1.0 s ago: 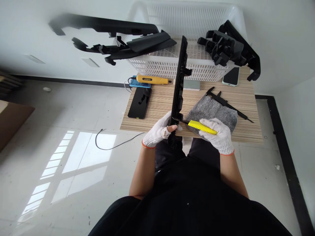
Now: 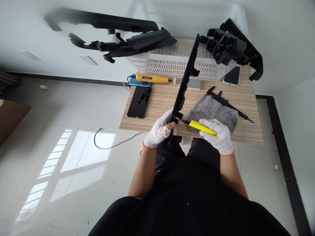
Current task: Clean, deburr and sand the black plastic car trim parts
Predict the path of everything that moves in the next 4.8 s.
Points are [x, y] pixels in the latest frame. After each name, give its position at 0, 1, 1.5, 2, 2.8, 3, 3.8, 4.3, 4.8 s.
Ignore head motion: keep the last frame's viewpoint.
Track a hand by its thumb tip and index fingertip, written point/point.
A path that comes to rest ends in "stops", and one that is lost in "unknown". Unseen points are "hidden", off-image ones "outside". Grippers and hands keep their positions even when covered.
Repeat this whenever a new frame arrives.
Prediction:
long black plastic trim strip: [184, 88] [182, 87] [180, 86] [176, 85] [177, 84] [178, 84] [179, 84] [175, 86] [178, 85]
yellow utility knife: [198, 126] [194, 127] [192, 126] stops
left hand: [177, 121]/[179, 110] [178, 124]/[178, 109] [180, 127]/[179, 116] [183, 122]/[178, 123] [182, 122]/[177, 127] [183, 122]/[177, 127] [182, 124]/[178, 126] [185, 123]/[176, 130] [186, 122]/[179, 127]
right hand: [199, 131]/[198, 121] [194, 133]/[195, 122] [192, 133]/[194, 120] stops

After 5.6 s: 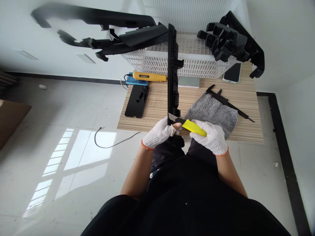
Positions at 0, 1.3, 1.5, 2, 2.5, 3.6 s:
yellow utility knife: [190, 125] [189, 125] [189, 125] [189, 126] [189, 125] [200, 120]
left hand: [183, 123]/[177, 127] [179, 124]/[174, 129] [179, 125]/[175, 128] [177, 128]/[176, 128] [180, 126]/[176, 126] [177, 119]/[176, 126]
right hand: [189, 132]/[192, 120] [189, 133]/[192, 120] [189, 133]/[192, 120] [189, 132]/[192, 120] [189, 132]/[192, 120] [202, 127]/[197, 124]

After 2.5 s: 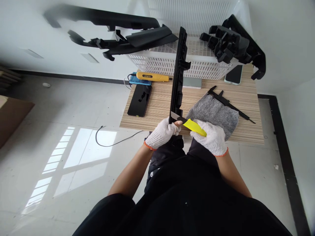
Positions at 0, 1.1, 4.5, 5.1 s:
yellow utility knife: [190, 125] [202, 120] [203, 115] [201, 111]
left hand: [182, 125]/[178, 125] [179, 118]/[178, 126] [164, 114]/[179, 117] [174, 120]/[181, 119]
right hand: [190, 132]/[194, 120] [203, 127]/[198, 124] [175, 114]/[174, 113] [202, 118]/[207, 111]

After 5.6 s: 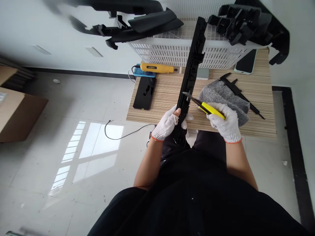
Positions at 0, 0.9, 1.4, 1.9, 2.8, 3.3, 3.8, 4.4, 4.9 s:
yellow utility knife: [207, 107] [204, 114] [204, 114] [204, 113] [204, 113] [204, 113] [203, 113] [202, 113] [205, 115]
left hand: [182, 108]/[188, 109] [188, 117]/[184, 120] [188, 115]/[184, 120] [190, 114]/[185, 119] [191, 115]/[185, 119] [190, 115]/[184, 120] [190, 115]/[183, 121] [190, 114]/[184, 121] [190, 113]/[185, 119]

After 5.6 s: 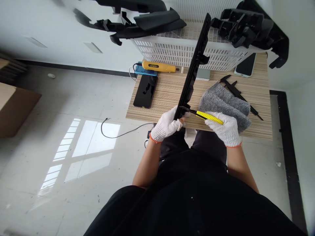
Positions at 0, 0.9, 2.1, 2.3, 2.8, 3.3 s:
long black plastic trim strip: [191, 74] [189, 68] [191, 67] [189, 69] [184, 68] [184, 67]
yellow utility knife: [204, 115] [202, 117] [199, 124] [198, 122] [193, 123] [192, 125]
right hand: [204, 121]/[203, 113] [203, 122]/[204, 112] [205, 130]/[198, 113] [203, 128]/[197, 112] [196, 131]/[192, 114] [192, 132]/[191, 115]

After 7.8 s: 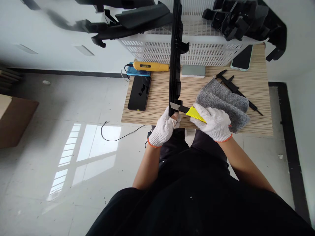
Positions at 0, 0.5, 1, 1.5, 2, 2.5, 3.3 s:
yellow utility knife: [191, 112] [192, 112] [194, 111] [198, 109] [197, 110] [197, 110] [192, 112]
right hand: [189, 119]/[195, 104] [191, 117]/[196, 103] [192, 117]/[196, 103] [197, 114]/[196, 105] [196, 115]/[196, 105] [196, 115]/[195, 106] [190, 118]/[197, 105]

